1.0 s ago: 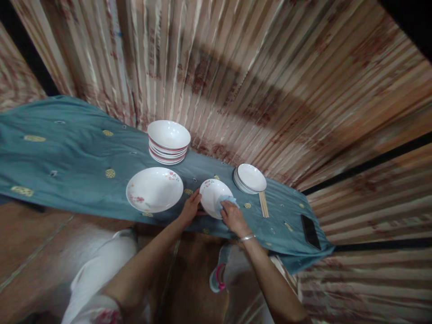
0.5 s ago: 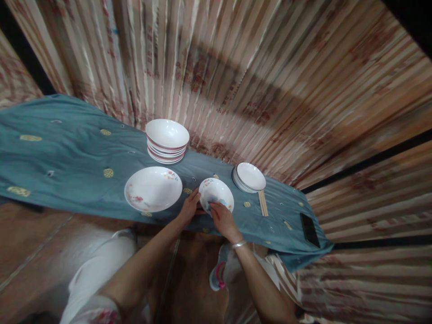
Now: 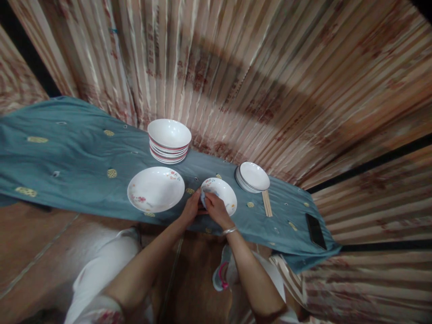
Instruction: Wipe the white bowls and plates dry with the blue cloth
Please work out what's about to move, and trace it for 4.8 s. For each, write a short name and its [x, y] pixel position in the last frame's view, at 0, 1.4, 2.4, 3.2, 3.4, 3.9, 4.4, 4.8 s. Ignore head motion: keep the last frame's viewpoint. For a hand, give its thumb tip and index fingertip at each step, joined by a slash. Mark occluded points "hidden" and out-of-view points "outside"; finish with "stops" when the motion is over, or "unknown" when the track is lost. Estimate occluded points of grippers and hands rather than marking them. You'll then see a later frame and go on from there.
small white floral plate: [219, 197] [216, 197] [222, 195] [230, 193] [227, 191] [222, 193] [217, 193] [214, 194]
light blue cloth: [204, 196] [239, 208] [250, 203] [233, 186] [218, 183] [224, 180] [232, 189] [229, 194]
left hand: [200, 191]/[205, 189] [202, 195]/[200, 187] [222, 211]/[227, 213] [225, 198]/[224, 195] [214, 191]/[216, 190] [209, 185]/[213, 183] [203, 187]/[207, 184] [201, 188]/[204, 185]
right hand: [205, 199]/[199, 195] [245, 209]/[242, 206] [257, 207]/[255, 203] [233, 200]/[230, 187] [213, 193]/[211, 181] [220, 181]/[220, 172] [234, 189]/[235, 179] [227, 201]/[234, 189]

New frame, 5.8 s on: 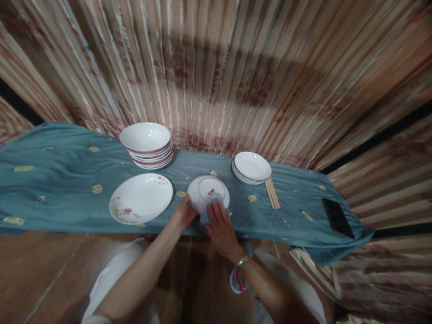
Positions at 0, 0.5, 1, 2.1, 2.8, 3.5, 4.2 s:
light blue cloth: [211, 209] [199, 198] [192, 189] [194, 178] [212, 184] [229, 190] [225, 205]
right hand: [208, 223]/[206, 206] [198, 218]/[190, 205] [191, 211]/[184, 201] [196, 179]/[195, 183] unknown

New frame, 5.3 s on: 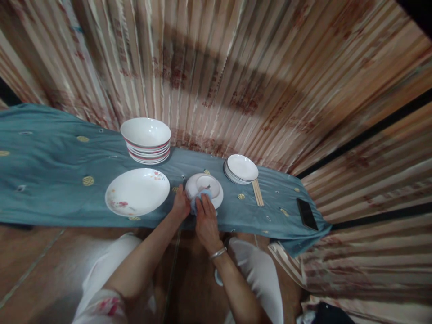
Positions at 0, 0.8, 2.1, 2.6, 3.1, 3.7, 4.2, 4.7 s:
light blue cloth: [200, 199] [187, 181] [209, 178] [220, 186] [219, 199] [212, 208] [204, 215] [194, 208]
right hand: [200, 213]/[195, 198] [185, 192]/[183, 192] [213, 177]/[211, 179] [224, 187]/[220, 184] [224, 199]/[222, 193] [216, 214]/[218, 204] [210, 218]/[210, 208] [200, 213]/[195, 203]

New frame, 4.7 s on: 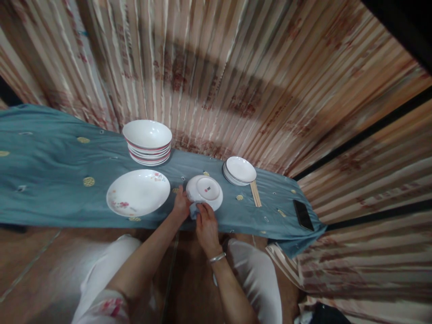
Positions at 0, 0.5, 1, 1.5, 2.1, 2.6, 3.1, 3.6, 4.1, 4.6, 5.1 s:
light blue cloth: [194, 209] [190, 199] [186, 190] [191, 183] [210, 184] [215, 196] [213, 201] [210, 204] [205, 204] [199, 201] [193, 200]
right hand: [200, 214]/[195, 204] [188, 199]/[184, 196] [188, 191]/[185, 186] [195, 180]/[193, 178] [214, 181]/[211, 180] [220, 190]/[217, 186] [219, 199]/[218, 192] [215, 204]/[214, 196] [210, 205]/[209, 197] [205, 206]/[203, 195] [200, 204]/[196, 192]

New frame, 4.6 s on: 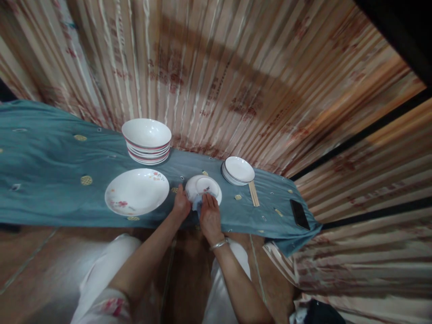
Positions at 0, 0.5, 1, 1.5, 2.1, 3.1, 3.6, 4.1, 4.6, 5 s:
light blue cloth: [198, 201] [192, 199] [187, 192] [188, 186] [200, 181] [214, 189] [213, 195] [208, 203] [203, 210] [198, 210]
right hand: [204, 206]/[202, 195] [199, 204]/[195, 191] [192, 194]/[189, 184] [194, 183]/[191, 182] [204, 178]/[202, 178] [220, 190]/[216, 190] [219, 199]/[219, 192] [214, 207]/[219, 198] [208, 216]/[214, 201] [205, 221]/[204, 202]

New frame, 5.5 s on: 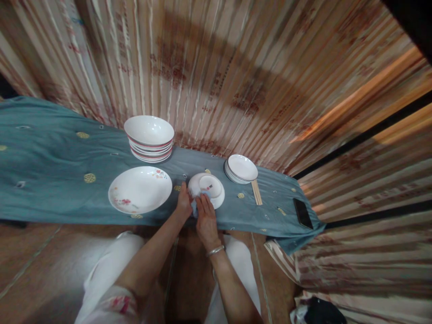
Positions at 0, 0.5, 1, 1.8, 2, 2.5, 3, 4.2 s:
light blue cloth: [195, 202] [190, 199] [187, 189] [196, 175] [203, 175] [213, 180] [219, 190] [200, 204]
right hand: [202, 212]/[195, 197] [192, 198]/[185, 191] [187, 187]/[185, 188] [201, 174]/[198, 175] [208, 173]/[205, 176] [220, 178]/[215, 180] [225, 191]/[222, 187] [204, 216]/[204, 200]

